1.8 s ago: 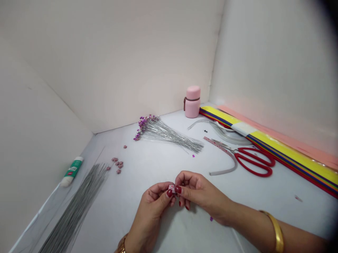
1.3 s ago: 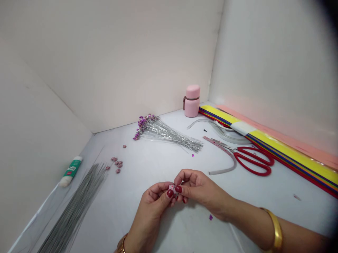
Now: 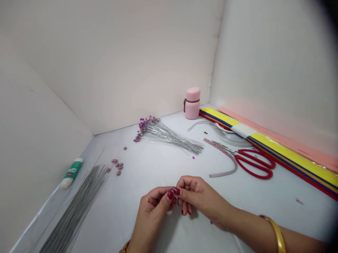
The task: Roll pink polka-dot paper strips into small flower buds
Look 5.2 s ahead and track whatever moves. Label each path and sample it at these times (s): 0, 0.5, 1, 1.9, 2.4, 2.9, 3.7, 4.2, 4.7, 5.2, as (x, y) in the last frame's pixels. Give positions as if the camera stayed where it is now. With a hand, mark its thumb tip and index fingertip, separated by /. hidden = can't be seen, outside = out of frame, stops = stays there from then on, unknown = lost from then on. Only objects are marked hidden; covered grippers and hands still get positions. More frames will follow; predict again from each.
left hand: (174, 193)/(177, 195) (172, 194)/(174, 202) (171, 194)/(176, 205) (169, 189)/(172, 197) (174, 197)/(178, 197) (176, 195)/(176, 196) (176, 194)/(177, 194) (172, 189)/(175, 186) (171, 189)/(175, 190) (171, 189)/(175, 191)
right hand: (175, 189)/(179, 197) (178, 182)/(177, 199) (174, 189)/(177, 205) (173, 190)/(174, 207) (177, 190)/(179, 199) (178, 191)/(181, 194) (177, 187)/(180, 192) stops

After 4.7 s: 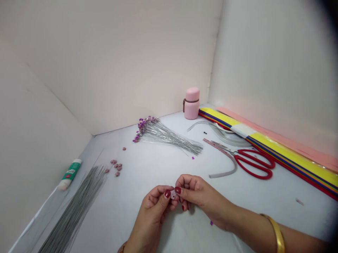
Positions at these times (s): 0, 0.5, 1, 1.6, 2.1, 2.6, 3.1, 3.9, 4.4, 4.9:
left hand: (171, 191)/(175, 192) (171, 191)/(174, 193) (171, 191)/(175, 198) (170, 191)/(174, 198) (171, 190)/(174, 197) (175, 198)/(178, 197) (176, 200)/(177, 195) (172, 192)/(176, 201) (175, 197)/(176, 198) (176, 196)/(175, 195)
right hand: (175, 187)/(178, 192) (175, 187)/(178, 194) (175, 191)/(178, 197) (175, 192)/(177, 198) (175, 193)/(178, 200) (176, 191)/(181, 199) (176, 191)/(180, 199) (175, 193)/(178, 200) (177, 189)/(180, 197) (177, 190)/(178, 193)

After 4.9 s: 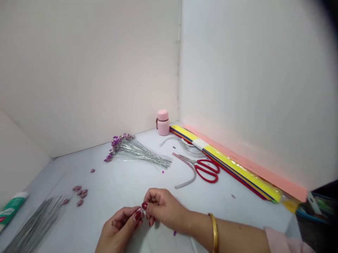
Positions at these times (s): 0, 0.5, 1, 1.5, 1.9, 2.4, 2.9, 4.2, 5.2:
pink polka-dot paper bud: (141, 211) (136, 210) (132, 217) (128, 206) (130, 203) (132, 208) (132, 209) (138, 206) (134, 213)
red-handled scissors: (200, 167) (198, 161) (202, 163) (156, 195) (157, 206) (156, 212) (156, 212) (158, 211) (199, 169)
left hand: (141, 213)/(142, 213) (137, 213)/(137, 209) (133, 214)/(135, 210) (126, 207)/(128, 204) (129, 204)/(129, 203) (131, 207)/(132, 206) (133, 209)/(133, 208) (135, 208)/(137, 210) (133, 211)/(135, 211)
right hand: (144, 206)/(145, 210) (194, 164)/(189, 160) (211, 174)/(207, 159) (153, 198)/(146, 190) (156, 212)/(148, 204) (151, 217)/(146, 211) (151, 219)/(146, 212) (152, 219)/(147, 215) (198, 165)/(196, 160)

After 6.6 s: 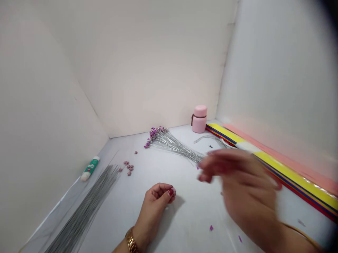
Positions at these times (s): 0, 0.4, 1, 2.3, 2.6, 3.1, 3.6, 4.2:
left hand: (173, 190)/(173, 190) (174, 188)/(178, 189) (179, 190)/(184, 193) (173, 195)/(178, 192) (172, 197)/(176, 191) (172, 197)/(178, 191) (171, 198)/(177, 191) (172, 199)/(178, 194)
right hand: (207, 198)/(199, 194) (177, 185)/(178, 199) (178, 185)/(181, 199) (179, 190)/(177, 196) (179, 191)/(174, 195) stops

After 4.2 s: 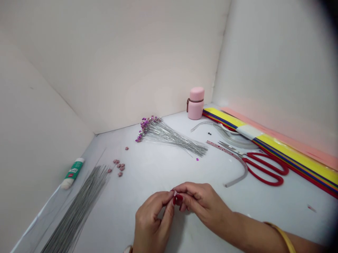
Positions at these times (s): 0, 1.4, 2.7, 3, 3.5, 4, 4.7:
left hand: (172, 203)/(178, 197) (171, 196)/(176, 190) (168, 197)/(173, 192) (171, 195)/(174, 189) (173, 200)/(178, 195) (172, 202)/(177, 197) (169, 197)/(173, 194)
right hand: (179, 195)/(172, 198) (177, 191)/(172, 197) (179, 192)/(169, 187) (178, 191)/(171, 194) (178, 195)/(172, 198) (178, 196)/(170, 195) (177, 192)/(167, 185)

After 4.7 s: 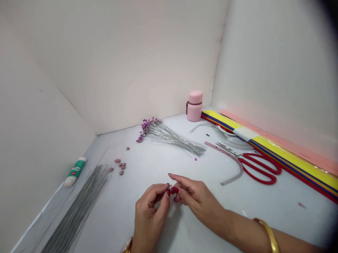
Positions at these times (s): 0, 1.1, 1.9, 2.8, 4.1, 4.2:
right hand: (175, 188)/(166, 182) (177, 190)/(170, 188) (177, 186)/(168, 184) (178, 190)/(170, 191) stops

